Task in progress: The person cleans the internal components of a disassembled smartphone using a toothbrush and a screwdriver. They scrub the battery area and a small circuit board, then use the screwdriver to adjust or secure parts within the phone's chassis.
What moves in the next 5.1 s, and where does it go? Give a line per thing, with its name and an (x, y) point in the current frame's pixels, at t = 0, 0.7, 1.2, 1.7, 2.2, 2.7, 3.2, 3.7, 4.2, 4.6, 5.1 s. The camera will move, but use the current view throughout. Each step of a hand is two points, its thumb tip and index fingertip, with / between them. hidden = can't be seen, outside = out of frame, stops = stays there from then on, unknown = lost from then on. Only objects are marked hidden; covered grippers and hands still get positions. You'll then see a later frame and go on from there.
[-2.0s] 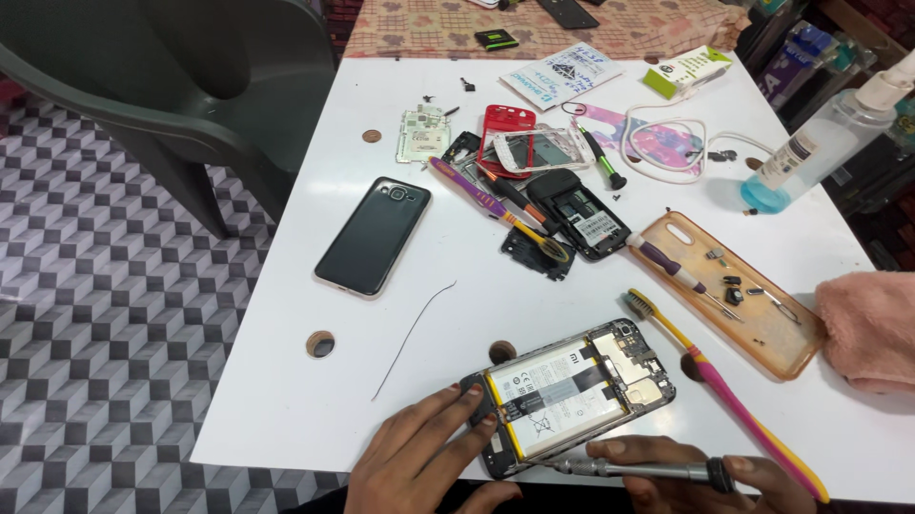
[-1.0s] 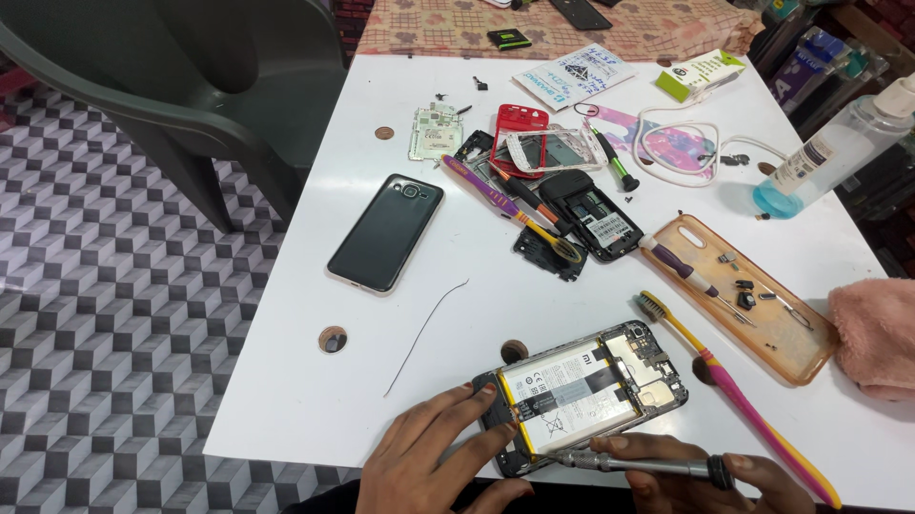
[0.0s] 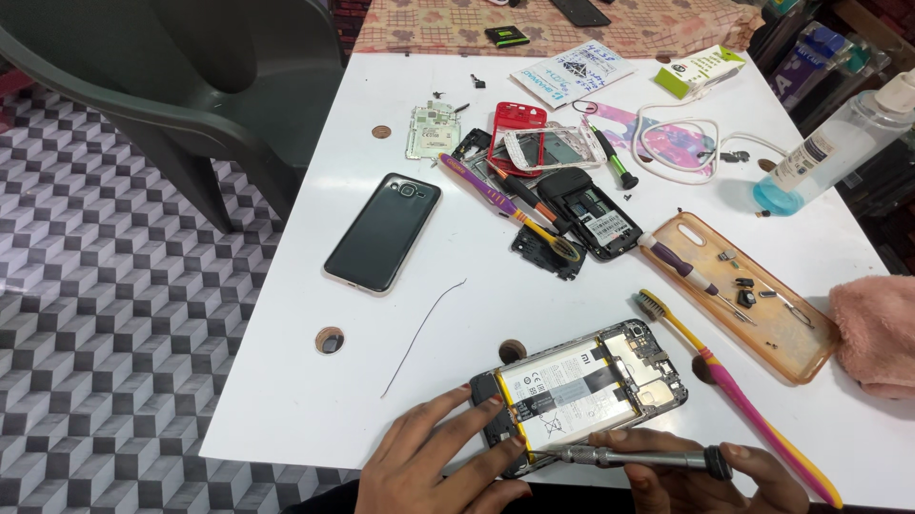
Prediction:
silver precision screwdriver with black cap: (631, 457) (631, 463) (609, 442) (569, 420) (564, 432) (568, 402) (573, 400) (562, 434) (600, 445) outside (877, 338)
left hand: (526, 492)/(508, 455) (524, 491)/(503, 456) (526, 491)/(502, 445) (527, 488)/(499, 444) (526, 488)/(501, 442) stops
right hand: (698, 446)/(639, 433) (710, 439)/(620, 451) (665, 407)/(635, 389) (554, 435)/(623, 378) (548, 449)/(600, 401) (547, 430)/(619, 359) (550, 432)/(616, 359) (543, 450)/(600, 423) (567, 469)/(568, 447) outside (841, 355)/outside

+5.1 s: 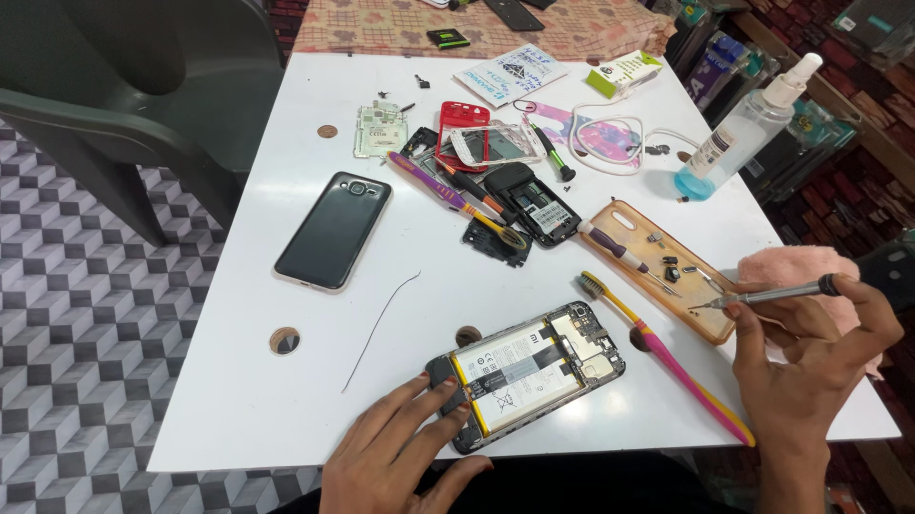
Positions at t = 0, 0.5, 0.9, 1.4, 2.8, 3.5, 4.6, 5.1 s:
silver precision screwdriver with black cap: (768, 294) (776, 299) (780, 369) (553, 382) (532, 400) (533, 398) (480, 392) (475, 385)
left hand: (482, 462)/(456, 417) (484, 462)/(455, 418) (486, 459)/(445, 419) (478, 463)/(422, 381) stops
right hand: (743, 313)/(825, 288) (748, 306)/(842, 278) (741, 368)/(754, 360) (530, 398)/(626, 362) (513, 406)/(593, 374) (515, 405)/(594, 373) (478, 419)/(499, 373) (459, 408)/(512, 349)

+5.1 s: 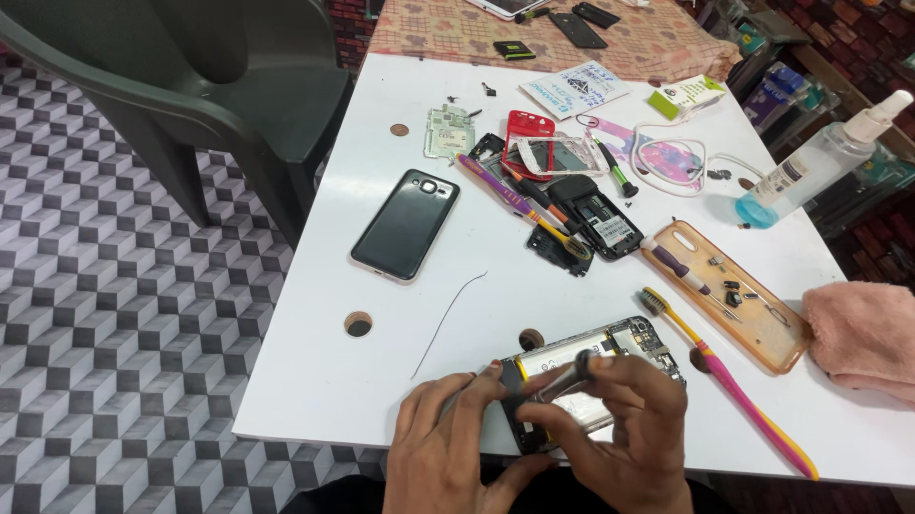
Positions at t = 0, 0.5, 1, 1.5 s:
right hand: (535, 409)/(603, 356) (533, 413)/(598, 367) (538, 420)/(594, 367) (528, 418)/(578, 380)

